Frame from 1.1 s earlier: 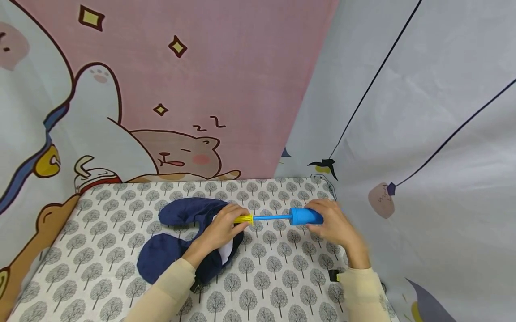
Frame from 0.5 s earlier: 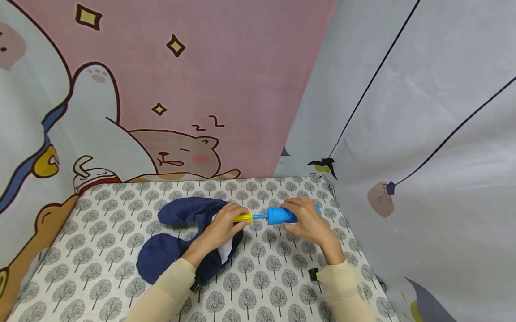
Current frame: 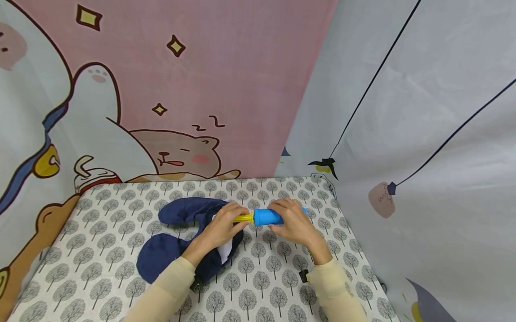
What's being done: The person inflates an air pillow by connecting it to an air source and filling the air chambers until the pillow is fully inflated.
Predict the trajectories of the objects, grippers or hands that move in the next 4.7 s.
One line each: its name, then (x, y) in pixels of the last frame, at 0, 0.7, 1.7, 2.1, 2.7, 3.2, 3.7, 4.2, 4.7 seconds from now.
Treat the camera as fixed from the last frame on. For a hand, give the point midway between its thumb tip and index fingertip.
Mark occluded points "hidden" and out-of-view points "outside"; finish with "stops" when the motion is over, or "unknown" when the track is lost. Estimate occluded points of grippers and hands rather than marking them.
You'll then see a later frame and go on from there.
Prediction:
blue and yellow hand pump: (267, 216) (295, 214) (280, 217) (268, 221) (285, 217) (300, 214) (285, 217) (272, 219) (286, 218)
right hand: (275, 217) (309, 216) (289, 218) (276, 222) (295, 218) (314, 214) (295, 217) (280, 219) (298, 218)

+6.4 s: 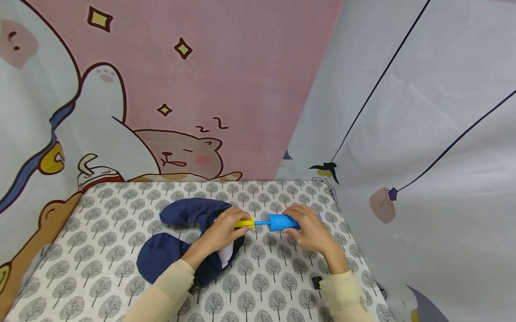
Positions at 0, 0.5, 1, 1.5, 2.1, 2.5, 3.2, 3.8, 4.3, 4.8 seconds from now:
blue and yellow hand pump: (279, 223) (298, 219) (290, 221) (275, 221) (285, 219) (300, 216) (281, 219) (271, 219) (293, 216) (284, 219)
right hand: (288, 222) (312, 219) (301, 220) (284, 222) (296, 220) (313, 215) (290, 220) (280, 220) (305, 215) (293, 219)

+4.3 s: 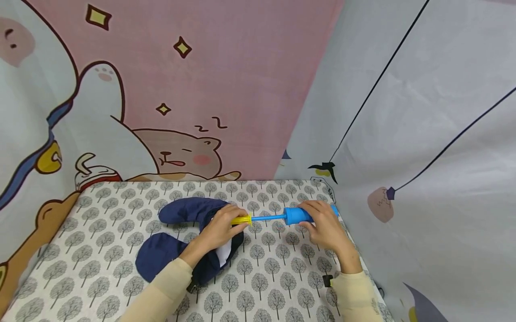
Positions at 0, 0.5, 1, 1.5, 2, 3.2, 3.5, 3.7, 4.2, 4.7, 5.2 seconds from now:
blue and yellow hand pump: (292, 216) (283, 218) (269, 220) (276, 219) (296, 217) (267, 221) (274, 220) (282, 218) (298, 213) (284, 216) (271, 218)
right hand: (304, 214) (292, 218) (275, 220) (284, 220) (309, 218) (273, 222) (283, 221) (293, 218) (312, 213) (295, 216) (278, 219)

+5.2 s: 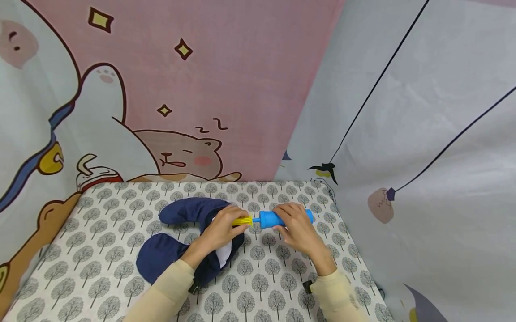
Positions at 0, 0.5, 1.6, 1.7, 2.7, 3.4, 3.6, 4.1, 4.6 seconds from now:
blue and yellow hand pump: (271, 219) (281, 219) (281, 217) (278, 217) (287, 217) (288, 215) (282, 215) (268, 218) (282, 220)
right hand: (278, 220) (290, 219) (290, 216) (286, 216) (298, 216) (299, 215) (292, 216) (274, 218) (291, 220)

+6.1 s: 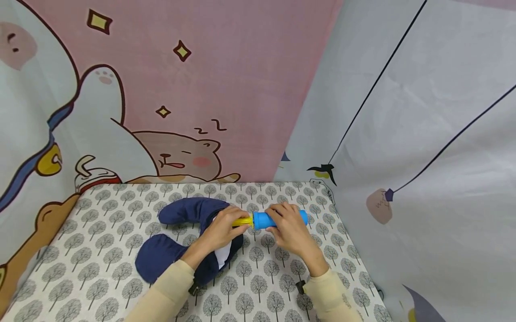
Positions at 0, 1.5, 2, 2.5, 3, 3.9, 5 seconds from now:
blue and yellow hand pump: (265, 220) (279, 219) (267, 222) (279, 222) (300, 219) (272, 222) (298, 221)
right hand: (271, 221) (287, 220) (272, 223) (289, 222) (311, 218) (278, 222) (310, 221)

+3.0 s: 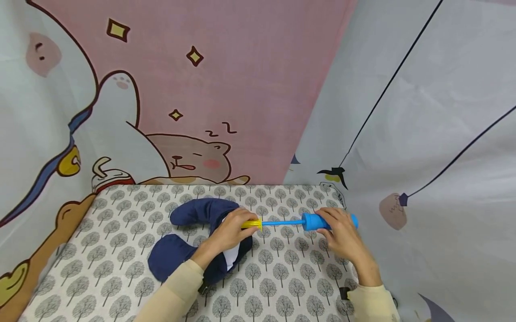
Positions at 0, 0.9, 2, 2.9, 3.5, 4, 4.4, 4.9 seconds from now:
blue and yellow hand pump: (310, 222) (282, 224) (308, 224) (278, 224) (311, 223) (295, 225) (281, 225) (294, 225)
right hand: (321, 222) (288, 225) (319, 224) (285, 224) (323, 223) (303, 225) (286, 225) (303, 225)

